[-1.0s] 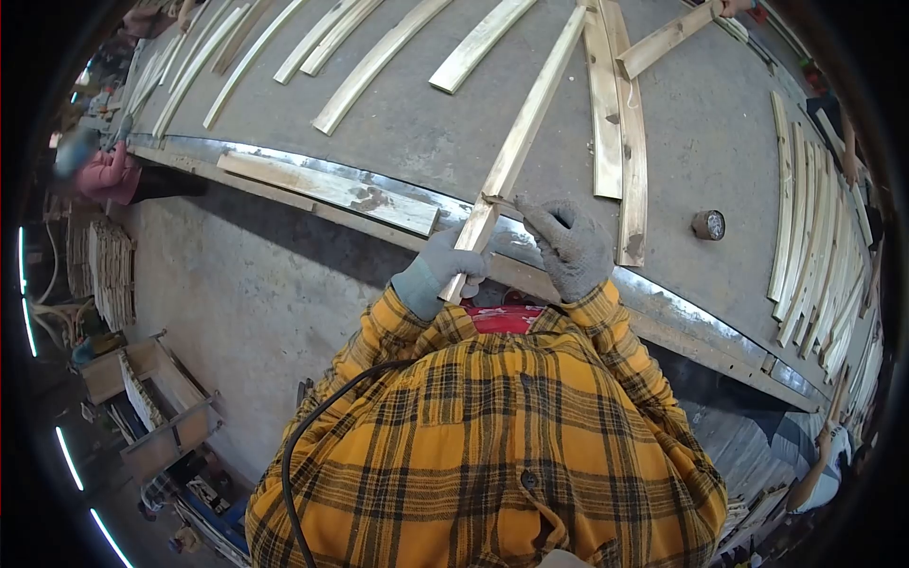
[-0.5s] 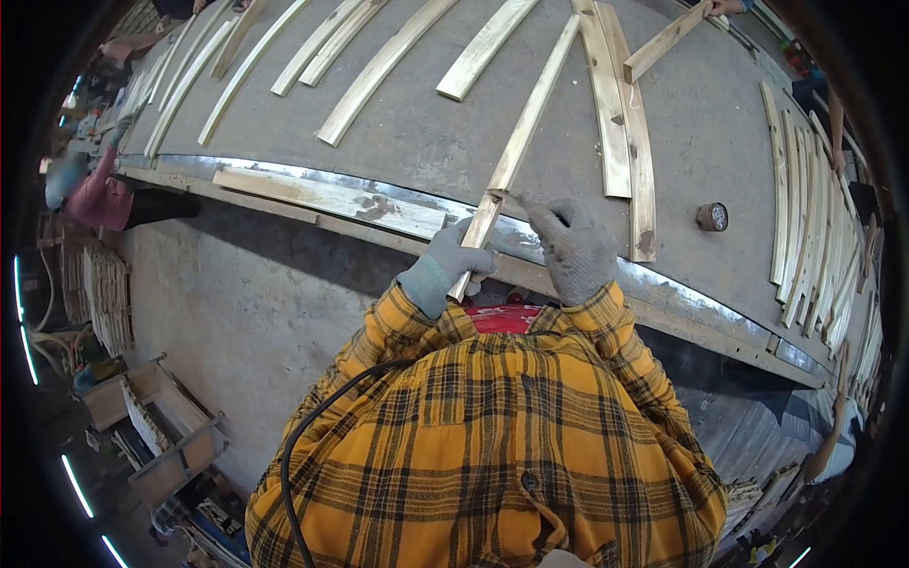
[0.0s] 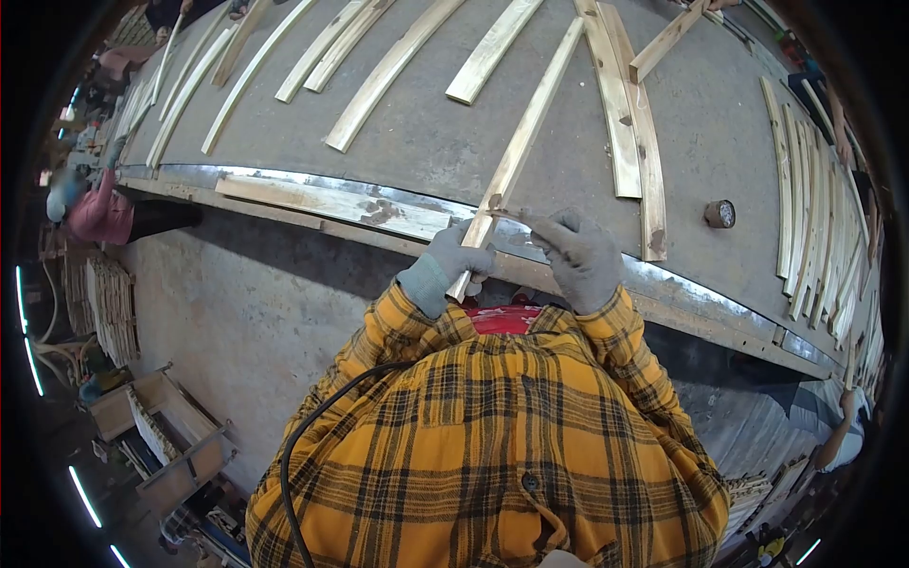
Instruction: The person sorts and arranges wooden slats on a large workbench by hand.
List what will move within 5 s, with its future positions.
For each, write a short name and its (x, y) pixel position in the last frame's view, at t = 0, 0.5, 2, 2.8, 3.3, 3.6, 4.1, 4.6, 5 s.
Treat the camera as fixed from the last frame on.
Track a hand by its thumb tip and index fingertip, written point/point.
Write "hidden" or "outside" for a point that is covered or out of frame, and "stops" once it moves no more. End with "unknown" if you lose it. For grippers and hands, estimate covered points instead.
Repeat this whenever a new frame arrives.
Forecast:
narrow wooden slat: (523, 139) (501, 129) (469, 87) (794, 136) stops
wooden slat with one putty patch: (643, 125) (643, 125) (643, 125) (682, 184) (699, 179) (693, 176) (698, 178) (698, 179) (694, 185)
putty knife: (523, 217) (508, 204) (517, 151) (717, 205) (713, 216) (688, 228) (686, 230) (683, 231) (682, 241)
left hand: (489, 266)/(492, 242) (476, 253)/(484, 239) (448, 196)/(457, 217) (577, 215)/(574, 225) (666, 251)/(663, 246) (662, 239)/(655, 231) (667, 242)/(660, 229) (663, 241)/(657, 230) (660, 248)/(653, 232)
right hand: (544, 237)/(531, 212) (528, 230)/(517, 205) (495, 169)/(496, 168) (691, 208)/(687, 202) (707, 217)/(710, 211) (690, 257)/(694, 238) (687, 260)/(690, 243) stops

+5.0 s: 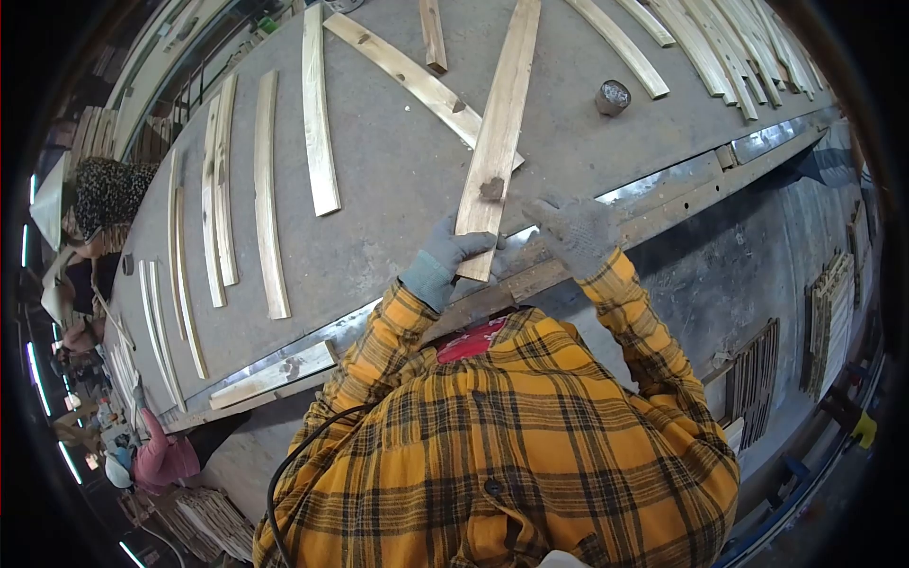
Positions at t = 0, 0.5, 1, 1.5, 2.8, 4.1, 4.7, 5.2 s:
wooden slat with one putty patch: (501, 125) (506, 117) (511, 111) (517, 110) (621, 95) hidden hidden hidden
wooden slat with several knots: (422, 85) (422, 85) (422, 85) (422, 85) (422, 85) (375, 145) (277, 256) (275, 276)
putty knife: (517, 202) (529, 175) (521, 173) (526, 181) (677, 141) (509, 175) (323, 262) (281, 266)
small putty can: (612, 98) (612, 98) (612, 98) (612, 98) (612, 98) (517, 153) (325, 259) (300, 281)
left hand: (492, 236)/(489, 215) (492, 226)/(487, 208) (496, 218)/(494, 205) (506, 213)/(502, 202) (581, 220)/(576, 201) (389, 284)/(360, 277) (255, 374)/(274, 368) (269, 380)/(275, 390)
right hand: (543, 209)/(528, 197) (554, 211)/(538, 186) (543, 195)/(530, 174) (556, 202)/(540, 182) (654, 156)/(642, 160) (512, 175)/(505, 135) (331, 278)/(326, 241) (270, 271)/(273, 244)

